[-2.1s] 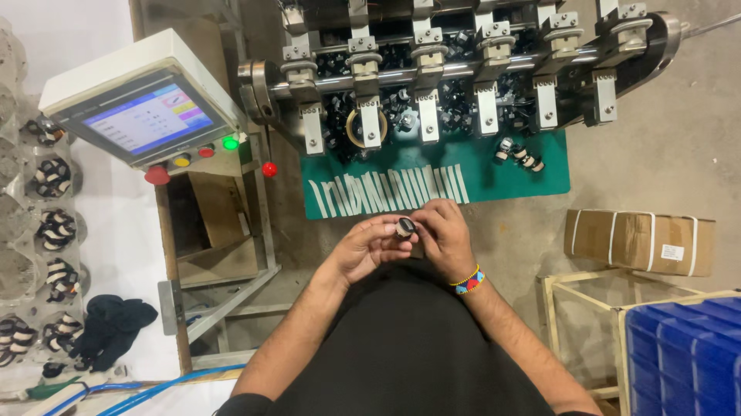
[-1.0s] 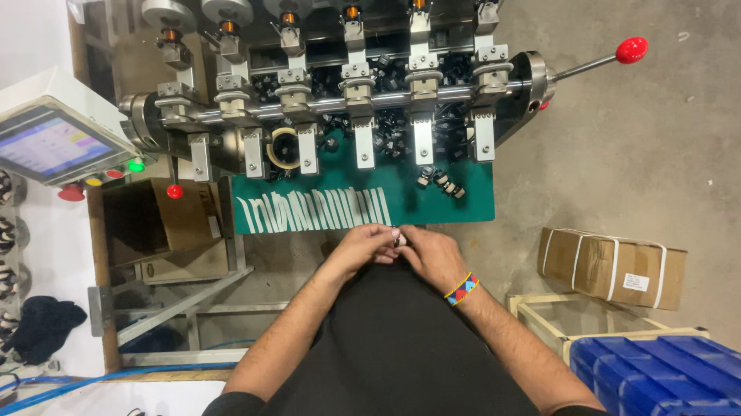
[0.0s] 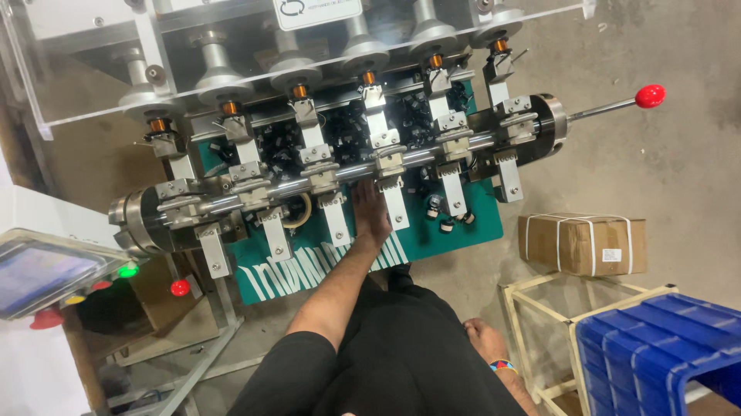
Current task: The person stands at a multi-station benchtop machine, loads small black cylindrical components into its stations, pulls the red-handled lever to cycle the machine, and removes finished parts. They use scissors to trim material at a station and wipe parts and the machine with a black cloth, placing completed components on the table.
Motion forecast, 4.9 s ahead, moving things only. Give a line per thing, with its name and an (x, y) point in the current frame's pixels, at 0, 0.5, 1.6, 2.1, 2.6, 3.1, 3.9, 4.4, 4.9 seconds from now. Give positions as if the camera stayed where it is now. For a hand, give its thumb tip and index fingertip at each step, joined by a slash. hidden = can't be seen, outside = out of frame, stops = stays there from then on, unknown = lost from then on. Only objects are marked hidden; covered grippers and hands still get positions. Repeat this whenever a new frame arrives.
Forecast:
empty black bobbin: hidden hidden hidden (385, 247) (472, 226) (496, 200) (501, 209) stops
left hand: (391, 200)/(384, 169) (347, 179)/(374, 169) (351, 223)/(379, 217) (359, 228)/(372, 231) (419, 236)/(424, 226) (420, 247)/(415, 232) (418, 236)/(408, 219) (393, 245)/(383, 239) (369, 239)/(373, 240)
right hand: (467, 321)/(463, 320) (463, 324)/(461, 324) (373, 251)/(371, 248) (384, 252)/(383, 236) (465, 218)/(456, 215) (480, 193)/(469, 198) (433, 226)/(430, 214) (432, 212)/(421, 212) (395, 240)/(389, 228)

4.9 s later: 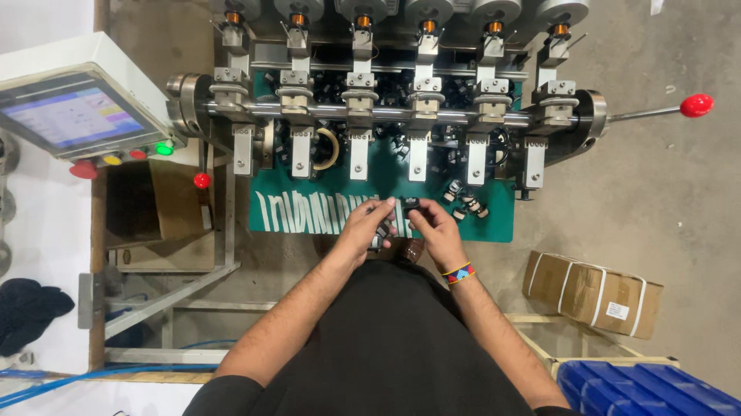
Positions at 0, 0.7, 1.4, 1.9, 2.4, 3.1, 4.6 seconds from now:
empty black bobbin: (411, 205) (376, 210) hidden hidden hidden hidden hidden
empty black bobbin: hidden hidden (379, 196) (394, 184) stops
empty black bobbin: hidden hidden (332, 220) (335, 190) (343, 184) (337, 181) (337, 181)
empty black bobbin: hidden hidden (312, 246) (293, 231) (297, 225) (287, 181) (279, 179)
left hand: (389, 203)/(392, 208) (376, 219)/(378, 198) (329, 212)/(336, 207) (297, 212)/(305, 208) (297, 214)/(301, 223) (260, 209)/(273, 224) (337, 253)/(336, 259)
right hand: (412, 212)/(410, 201) (383, 214)/(376, 214) (373, 207)/(371, 199) (340, 196)/(338, 196) (347, 187)/(334, 193) (297, 184)/(298, 183) (432, 204)/(440, 188)

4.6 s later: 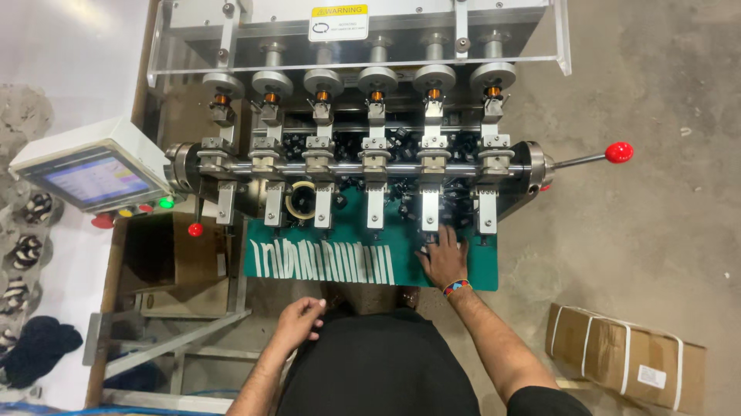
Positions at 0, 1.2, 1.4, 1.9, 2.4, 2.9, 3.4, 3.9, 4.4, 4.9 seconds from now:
bunch of taped coils: hidden hidden hidden (420, 277) (264, 319) outside outside outside outside hidden
roll of masking tape: (302, 200) (302, 200) (302, 200) (302, 200) (302, 200) (302, 200) (302, 200) (300, 200) (340, 300) (433, 322)
left hand: (323, 301)/(324, 308) (308, 377)/(308, 401) (309, 382)/(311, 404) (296, 379)/(293, 391) (247, 385)/(252, 384) outside/(236, 412) (231, 383)/(241, 376) (259, 374)/(262, 366) (340, 310)/(330, 290) (440, 285)/(431, 275)
right hand: (418, 253)/(426, 237) (423, 254)/(420, 242) (425, 246)/(429, 235) (410, 255)/(410, 254) (264, 323)/(266, 314) outside (253, 333)/(243, 310) (315, 212)/(314, 202) (342, 317)/(345, 306) (433, 308)/(420, 320)

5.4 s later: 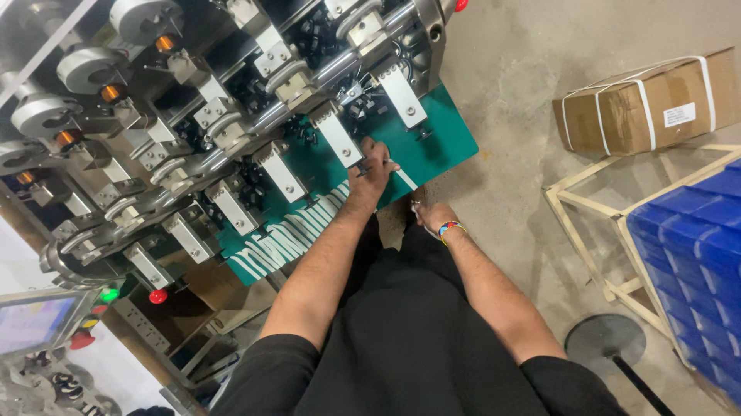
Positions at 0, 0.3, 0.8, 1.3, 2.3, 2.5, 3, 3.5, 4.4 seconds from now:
roll of masking tape: (419, 214) (408, 225) (421, 215) (413, 225) (406, 220) (404, 221) (406, 232) (389, 231) (397, 220)
white tape strip: hidden hidden hidden (397, 209) (379, 176) stops
white tape strip: hidden hidden hidden hidden (386, 196) (379, 187) (370, 178) stops
white tape strip: hidden hidden hidden hidden hidden hidden (386, 211) (362, 182) (362, 182)
left hand: (405, 157)/(389, 147) (415, 223)/(399, 210) (389, 147)/(384, 151) (396, 197)/(383, 191) (380, 174)/(369, 170) (377, 173)/(361, 159) (378, 195)/(367, 195) (373, 203)/(356, 185) (355, 199)/(344, 188)
right hand: (407, 196)/(412, 215) (395, 234)/(400, 222) (402, 193)/(407, 212) (399, 217)/(398, 224) (397, 204)/(391, 218) (387, 200)/(392, 221) (393, 219)/(390, 229) (375, 230)/(382, 230) (381, 212)/(391, 218)

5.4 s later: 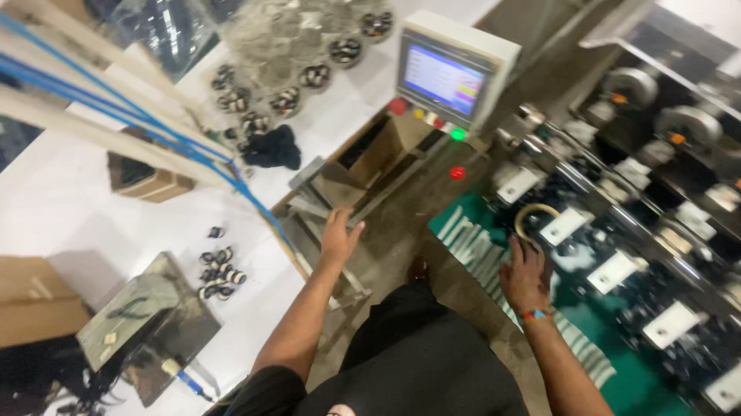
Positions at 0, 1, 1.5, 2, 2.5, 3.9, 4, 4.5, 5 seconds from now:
black cloth: (272, 148) (448, 222) (426, 167) (447, 199) (425, 159) (418, 174) (410, 171) (322, 144) (282, 140)
left hand: (367, 217)/(354, 200) (397, 193)/(404, 194) (370, 154)/(431, 149) (394, 200)/(461, 185) (419, 172)/(415, 132) (419, 161)/(430, 155) (406, 156)/(421, 160) (301, 117)/(292, 102) (284, 97)/(273, 105)
right hand: (504, 262)/(514, 234) (421, 192)/(418, 183) (376, 184)/(410, 144) (447, 144)/(452, 169) (408, 160)/(402, 128) (426, 168)/(414, 170) (410, 178)/(406, 173) (423, 231)/(425, 188) (496, 353)/(498, 352)

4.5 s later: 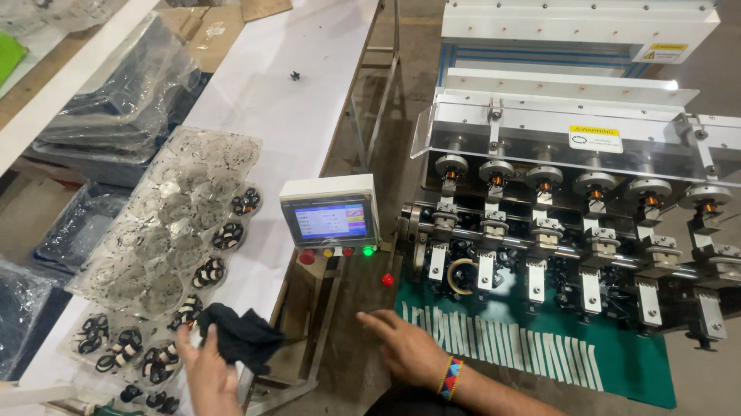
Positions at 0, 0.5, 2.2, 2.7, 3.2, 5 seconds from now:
black cloth: (241, 335) (195, 358) (187, 362) stops
steel shaft with six holder arms: (572, 250) (572, 250) (572, 250) (572, 250) (572, 250) (554, 268)
left hand: (210, 327)/(190, 318) (177, 318)/(168, 333) unknown
right hand: (388, 353)/(366, 316) (513, 411)/(514, 409) outside outside outside (731, 322)/(729, 322)

